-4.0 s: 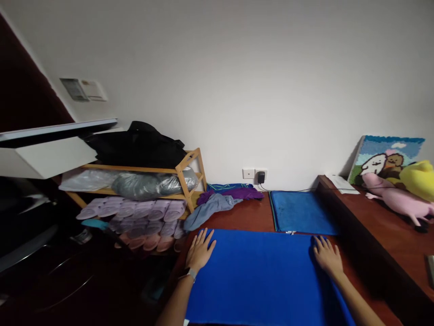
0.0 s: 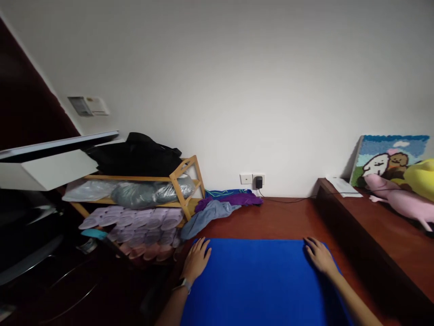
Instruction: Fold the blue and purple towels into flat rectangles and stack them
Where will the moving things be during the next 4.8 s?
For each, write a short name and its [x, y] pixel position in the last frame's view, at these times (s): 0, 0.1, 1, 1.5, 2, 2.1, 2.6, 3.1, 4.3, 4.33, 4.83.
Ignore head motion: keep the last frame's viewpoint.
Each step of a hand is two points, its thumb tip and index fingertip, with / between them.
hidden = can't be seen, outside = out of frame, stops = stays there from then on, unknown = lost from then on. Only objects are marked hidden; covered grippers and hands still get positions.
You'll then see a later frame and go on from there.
right hand: [307, 247]/[305, 240] [309, 246]/[307, 239] [251, 248]/[254, 235] [313, 247]/[317, 236] [273, 246]/[276, 232] [251, 251]/[254, 236] [316, 253]/[316, 241] [310, 243]/[313, 234] [283, 278]/[284, 258] [274, 283]/[275, 262] [288, 293]/[292, 273]

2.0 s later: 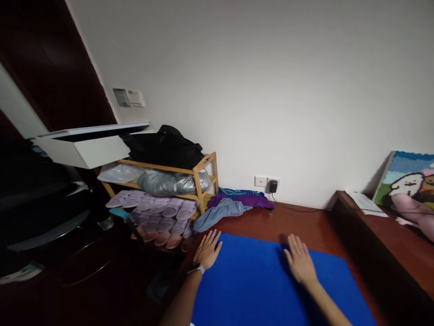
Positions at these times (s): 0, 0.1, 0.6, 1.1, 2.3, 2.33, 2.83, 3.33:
right hand: [285, 252]/[288, 238] [262, 253]/[265, 238] [329, 266]/[329, 254] [324, 256]/[327, 246] [295, 286]/[296, 266] [285, 289]/[287, 268] [299, 303]/[303, 282] [360, 292]/[356, 281]

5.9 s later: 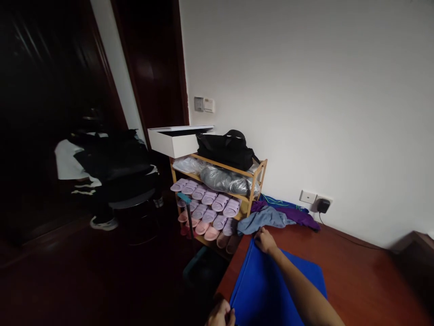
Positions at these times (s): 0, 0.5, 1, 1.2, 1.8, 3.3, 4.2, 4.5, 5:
royal blue towel: [275, 292] [273, 288] outside outside outside outside [324, 302] [318, 299] [318, 299]
right hand: [257, 242]/[254, 240] [262, 240]/[259, 238] [379, 276]/[370, 271] outside unknown

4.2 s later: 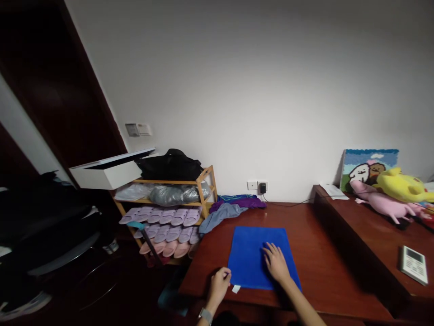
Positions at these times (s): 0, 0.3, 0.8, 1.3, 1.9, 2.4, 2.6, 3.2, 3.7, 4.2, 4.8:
left hand: [233, 271]/[233, 275] [226, 277]/[231, 278] [225, 284]/[231, 279] [281, 268]/[281, 257] [243, 269]/[239, 255] [263, 260]/[262, 247] [276, 258]/[275, 246] [243, 254]/[239, 242] [273, 241]/[274, 233] [241, 233]/[238, 227] [273, 242]/[271, 233]
right hand: [266, 255]/[262, 248] [283, 275]/[286, 260] [280, 266]/[285, 254] [280, 268]/[284, 257] [278, 261]/[283, 251] [276, 256]/[281, 246] [277, 256]/[280, 246] [274, 240]/[277, 232] stops

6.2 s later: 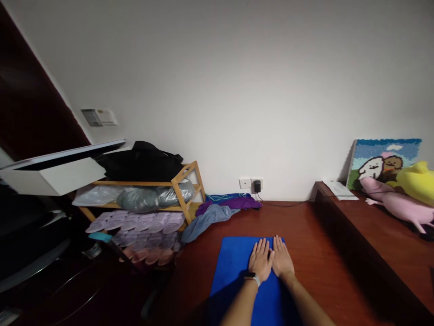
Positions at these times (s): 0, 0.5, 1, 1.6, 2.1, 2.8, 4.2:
left hand: [272, 252]/[270, 239] [233, 250]/[228, 239] [235, 248]/[229, 238] [246, 249]/[244, 238] [240, 249]/[237, 238] [249, 261]/[246, 248] [261, 269]/[259, 253]
right hand: [271, 251]/[274, 239] [270, 249]/[276, 238] [270, 248]/[275, 237] [270, 248]/[275, 237] [268, 254]/[274, 242] [270, 253]/[275, 241] [273, 265]/[276, 251]

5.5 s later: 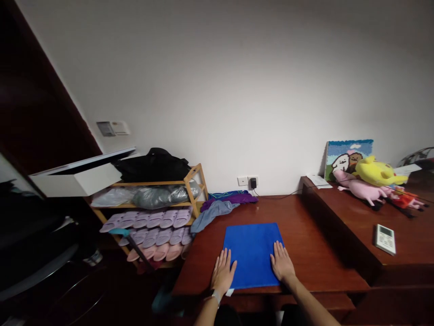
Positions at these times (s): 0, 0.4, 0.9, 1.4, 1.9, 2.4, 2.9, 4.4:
royal blue towel: [253, 254] [253, 254] [253, 254] [254, 255] [280, 234] [286, 216] [284, 212] [286, 212]
gray-blue towel: [213, 213] [213, 213] [213, 213] [213, 213] [213, 213] [213, 213] [213, 213] [258, 266]
left hand: [235, 261]/[229, 250] [237, 260]/[231, 248] [253, 265]/[249, 252] [208, 257]/[203, 247] [209, 256]/[204, 246] [208, 257]/[204, 246] [207, 257]/[205, 247] [227, 269]/[234, 265]
right hand: [271, 255]/[275, 244] [272, 268]/[276, 255] [272, 267]/[275, 254] [245, 265]/[247, 253] [269, 242]/[271, 232] [279, 223]/[280, 216] [279, 218]/[280, 212] unknown

